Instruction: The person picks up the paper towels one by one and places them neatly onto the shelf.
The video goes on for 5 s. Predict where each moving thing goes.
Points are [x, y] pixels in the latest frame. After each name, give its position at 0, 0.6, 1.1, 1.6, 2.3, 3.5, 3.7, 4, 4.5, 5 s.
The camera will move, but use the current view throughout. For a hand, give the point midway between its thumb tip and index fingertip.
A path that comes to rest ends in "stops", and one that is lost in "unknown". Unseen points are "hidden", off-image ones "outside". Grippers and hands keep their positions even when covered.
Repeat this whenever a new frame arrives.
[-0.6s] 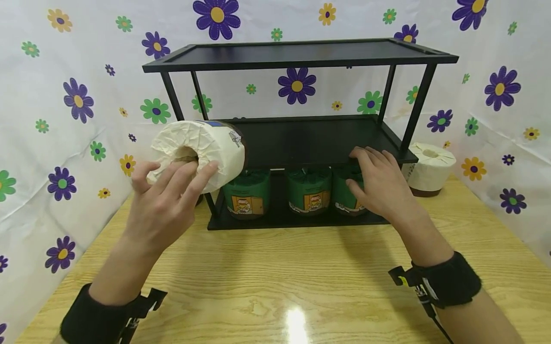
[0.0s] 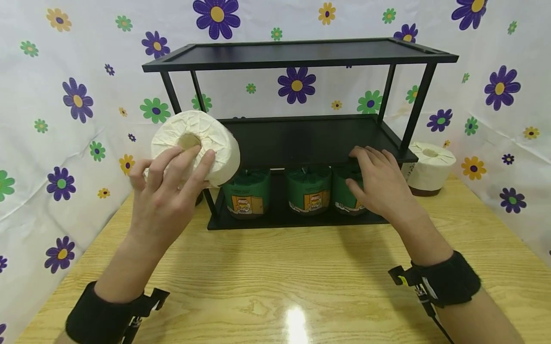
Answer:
cream paper roll with brown base: [196, 150] [197, 147] [200, 145] [208, 142] [221, 136] [227, 126] stops
left hand: [206, 166] [191, 160] [189, 159] [193, 153] [200, 137] [225, 128] [226, 130] [225, 130] [220, 126] [238, 133]

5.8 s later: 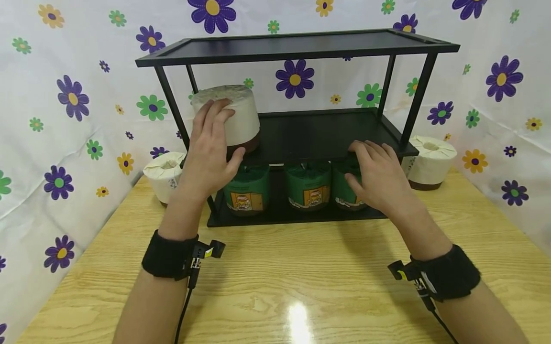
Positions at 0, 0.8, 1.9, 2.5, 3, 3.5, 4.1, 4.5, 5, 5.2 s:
left hand: [231, 132] [225, 133] [232, 133] [232, 130] [243, 133] [238, 132] [231, 131] [241, 134] [238, 134] [235, 134]

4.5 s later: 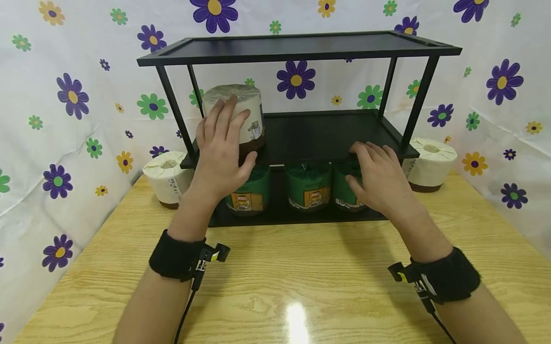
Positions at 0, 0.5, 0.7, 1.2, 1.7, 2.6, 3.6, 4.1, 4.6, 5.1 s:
left hand: [243, 134] [239, 134] [236, 134] [231, 132] [239, 133] [219, 136] [190, 134] [161, 148] [170, 166] [172, 177]

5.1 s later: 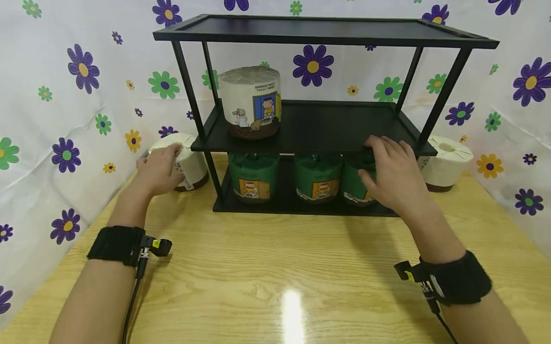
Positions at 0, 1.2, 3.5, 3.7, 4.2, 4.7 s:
cream paper roll with brown base: [181, 162] [181, 202] [271, 230] [270, 229] [270, 230] [273, 227]
left hand: [180, 161] [183, 186] [270, 227] [276, 226] [276, 220] [274, 219]

